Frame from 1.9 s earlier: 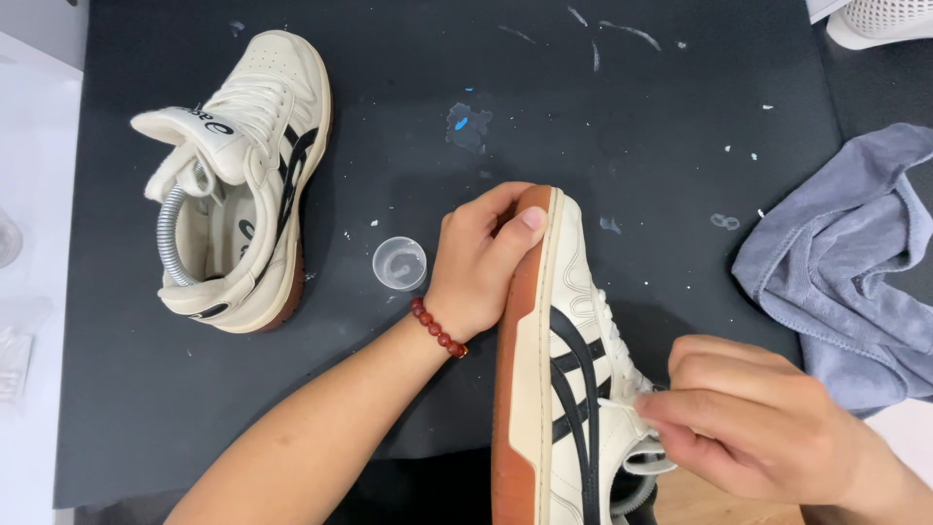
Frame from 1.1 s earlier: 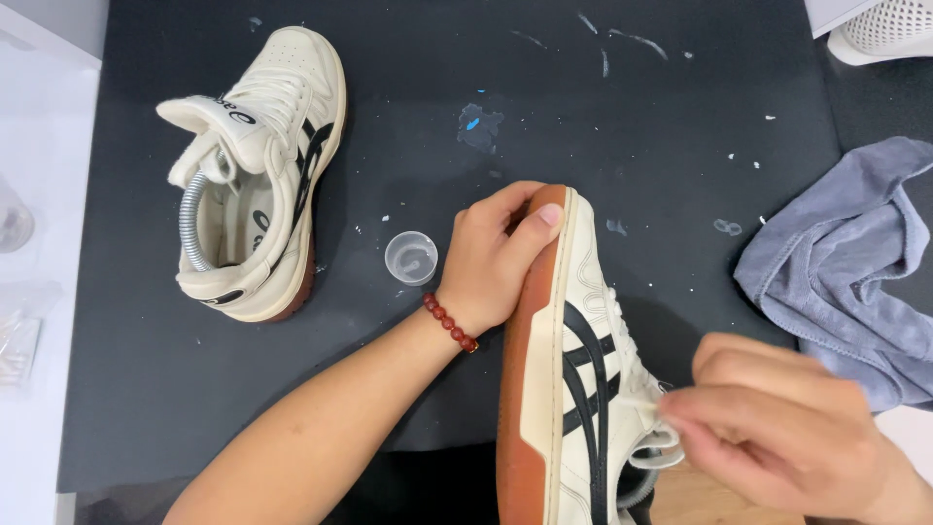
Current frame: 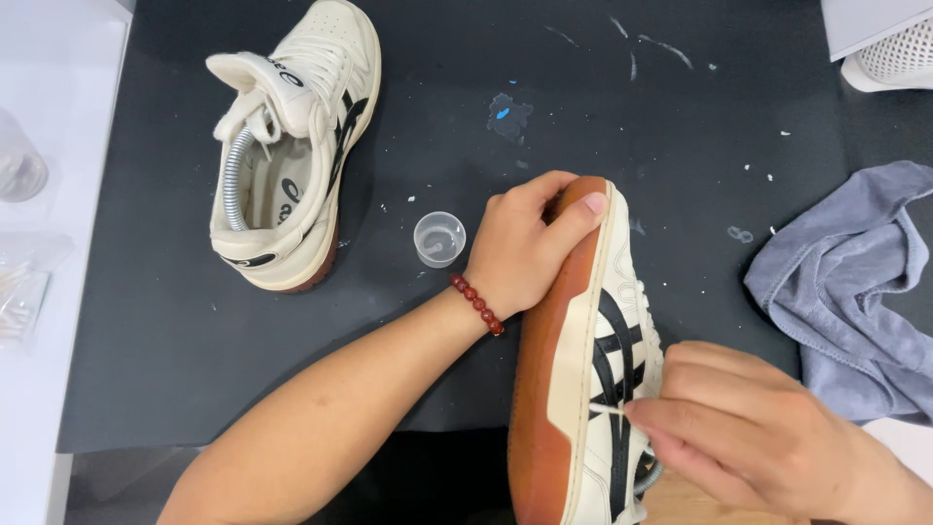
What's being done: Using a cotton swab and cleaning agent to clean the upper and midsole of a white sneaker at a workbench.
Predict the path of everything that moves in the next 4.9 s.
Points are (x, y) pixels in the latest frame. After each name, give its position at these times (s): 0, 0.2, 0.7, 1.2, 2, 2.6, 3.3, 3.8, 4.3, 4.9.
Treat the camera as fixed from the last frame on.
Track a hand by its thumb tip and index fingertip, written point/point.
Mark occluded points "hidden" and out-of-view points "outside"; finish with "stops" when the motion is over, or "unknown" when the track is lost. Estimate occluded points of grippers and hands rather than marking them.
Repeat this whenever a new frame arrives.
white sneaker with black stripes: (586, 365) (586, 364) (587, 363) (588, 362) (592, 363) (602, 371) (604, 376) (610, 371) (605, 364) (604, 364)
cotton swab: (615, 411) (614, 415) (627, 404) (625, 412) (729, 238) (713, 269) stops
gray-purple cloth: (845, 292) (845, 292) (845, 292) (845, 292) (845, 292) (843, 302) (878, 329) (740, 417) (706, 348) (708, 352)
right hand: (647, 443)/(639, 413) (651, 461)/(634, 423) (658, 442)/(652, 413) (656, 447)/(649, 409) (734, 242)/(740, 241) (903, 237)/(916, 252) outside (699, 375)/(698, 354) (666, 355)/(667, 339) (666, 361)/(666, 350)

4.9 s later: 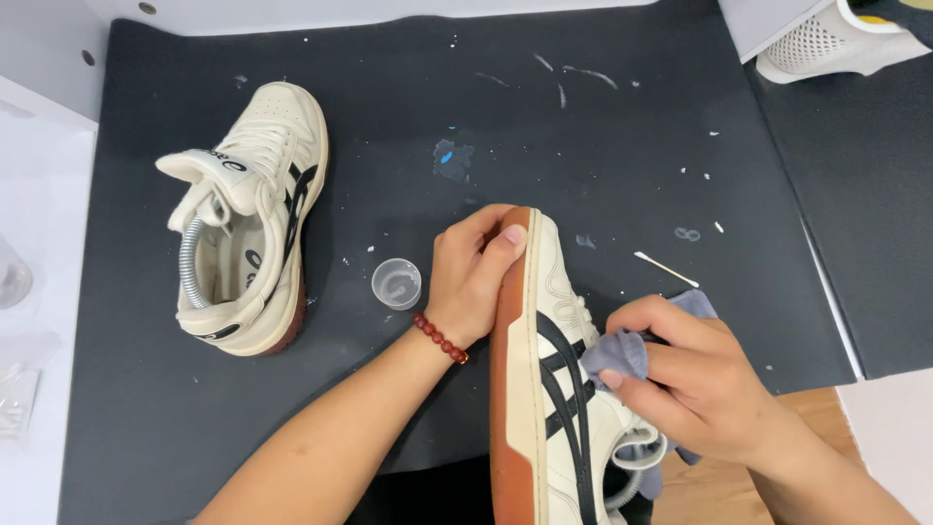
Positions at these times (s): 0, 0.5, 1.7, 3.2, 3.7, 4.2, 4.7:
white sneaker with black stripes: (554, 382) (549, 379) (557, 380) (544, 422) (462, 368) (516, 277) (517, 288)
gray-purple cloth: (630, 357) (594, 354) (629, 372) (882, 274) (818, 244) stops
left hand: (516, 229)/(529, 217) (514, 225)/(527, 217) (519, 226)/(528, 215) (533, 279)/(594, 237) (315, 230)/(406, 117) (466, 206)/(443, 84) (477, 199)/(481, 110)
right hand: (604, 370)/(603, 359) (573, 374)/(573, 356) (606, 415)/(624, 396) outside (554, 337)/(459, 349) (570, 317)/(529, 206) (600, 325)/(538, 243)

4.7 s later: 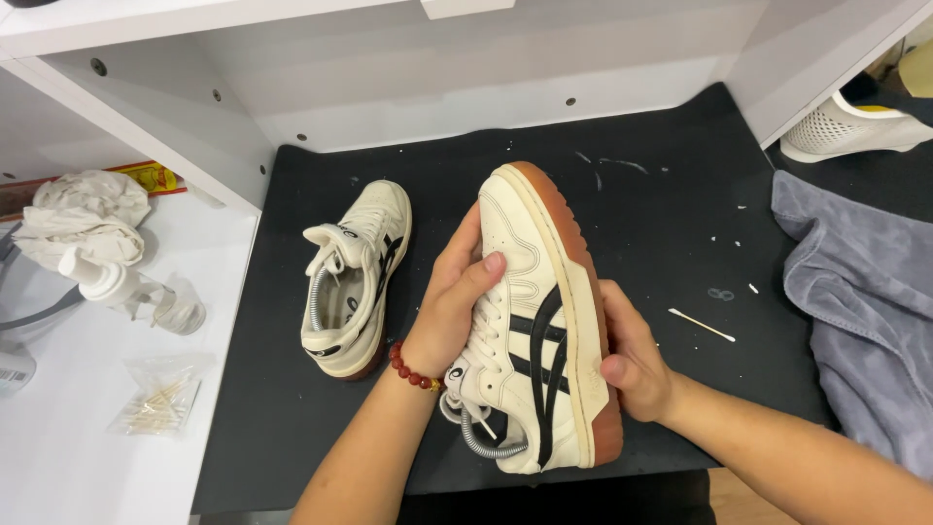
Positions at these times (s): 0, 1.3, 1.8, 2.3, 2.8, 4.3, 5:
white sneaker with black stripes: (539, 328) (611, 266) (549, 337) (513, 372) (518, 381) (532, 378) (539, 371)
cotton swab: (701, 324) (701, 324) (701, 324) (701, 324) (711, 327) (588, 380) (597, 358)
small clear plastic cup: hidden (454, 297) (455, 279) (456, 262) stops
left hand: (499, 256)/(507, 192) (455, 321)/(463, 280) (476, 268)/(478, 204) (487, 269)/(493, 214) (493, 273)/(508, 249) (541, 311)/(525, 252) (540, 307)/(512, 251)
right hand: (609, 359)/(564, 295) (680, 275)/(634, 210) (621, 340)/(581, 276) (580, 390)/(551, 299) (709, 338)/(712, 312) (596, 359)/(601, 349) (601, 347)/(613, 346)

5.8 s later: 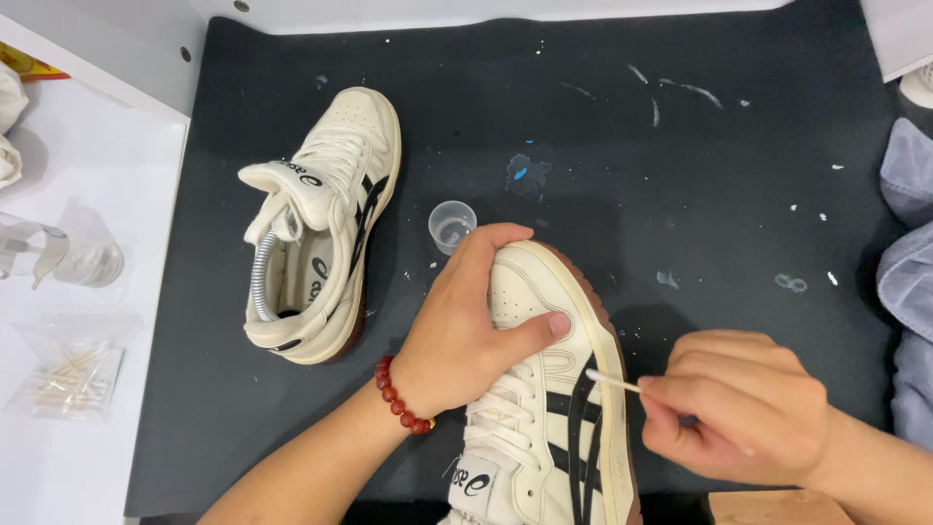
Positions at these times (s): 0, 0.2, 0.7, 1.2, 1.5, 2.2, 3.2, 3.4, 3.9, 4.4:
cotton swab: (621, 384) (622, 381) (619, 393) (623, 383) (626, 392) (605, 411) (605, 404) (596, 445) (593, 452) (591, 453)
right hand: (642, 384)/(652, 382) (648, 377)/(658, 376) (640, 390)/(650, 384) (646, 378)/(659, 384) (652, 383)/(664, 386) (626, 400)/(647, 407) (624, 424)/(643, 429) (619, 442)/(643, 454) (621, 448)/(628, 442) (616, 466)/(638, 463)

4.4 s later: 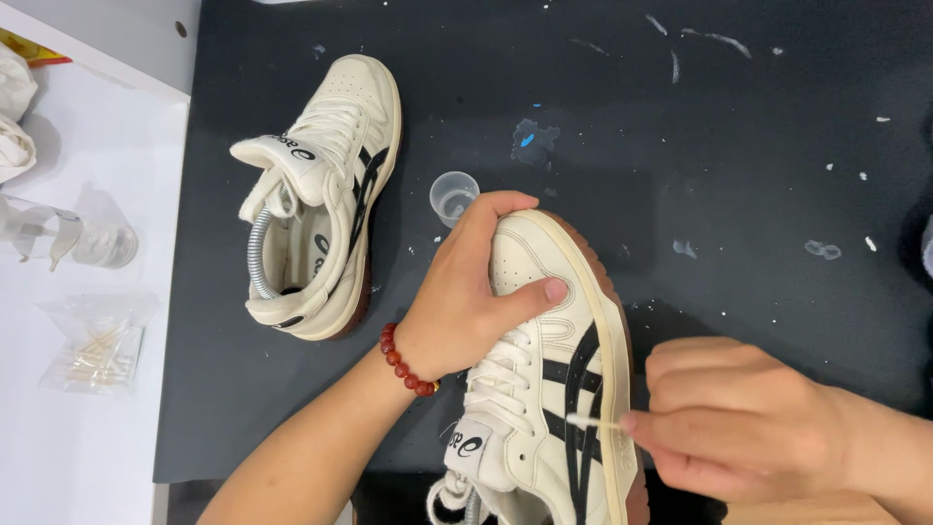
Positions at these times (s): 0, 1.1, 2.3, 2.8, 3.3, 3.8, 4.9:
white sneaker with black stripes: (547, 378) (532, 391) (535, 391) (533, 390) (527, 396) (548, 385) (546, 383)
cotton swab: (601, 423) (589, 480) (585, 499) (601, 499) (623, 441) (632, 400) (621, 418)
left hand: (559, 288)/(528, 204) (532, 244)/(528, 215) (532, 242)/(525, 215) (528, 244)/(526, 217) (522, 243)/(523, 215) (476, 227)/(473, 200) (474, 227)/(471, 198)
right hand: (629, 435)/(651, 433) (624, 498)/(607, 479) (624, 524)/(612, 499) (628, 496)/(686, 510) (644, 436)/(669, 447) (658, 398)/(672, 395) (643, 418)/(664, 423)

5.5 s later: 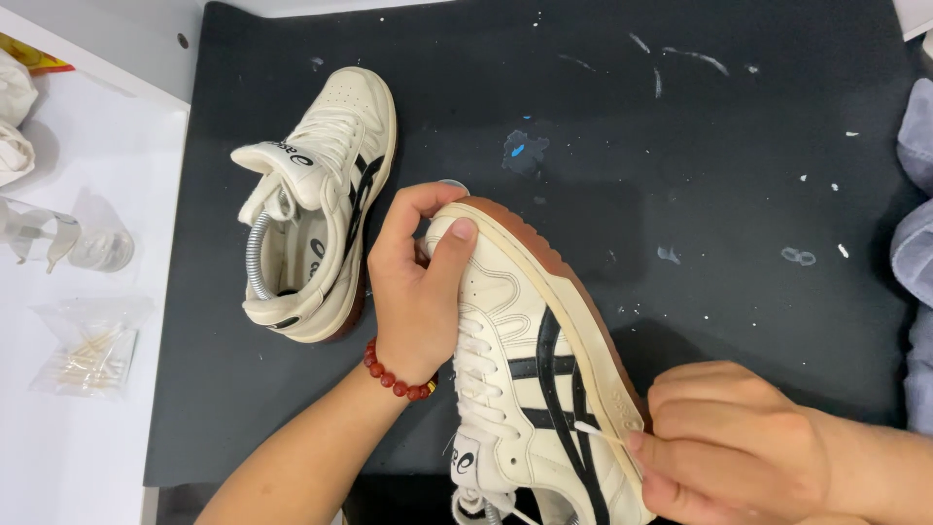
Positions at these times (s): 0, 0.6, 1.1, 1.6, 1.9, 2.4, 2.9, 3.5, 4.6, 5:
cotton swab: (606, 436) (608, 434) (614, 470) (618, 491) (619, 493) (607, 409) (608, 384) (610, 428) (596, 486) (597, 516)
right hand: (627, 437)/(646, 437) (627, 444)/(650, 441) (639, 471)/(650, 466) (643, 491)/(671, 494) (643, 489)/(676, 492) (622, 413)/(640, 411) (633, 385)/(651, 392) (638, 448)/(659, 457) (631, 506)/(645, 497) (630, 522)/(652, 511)

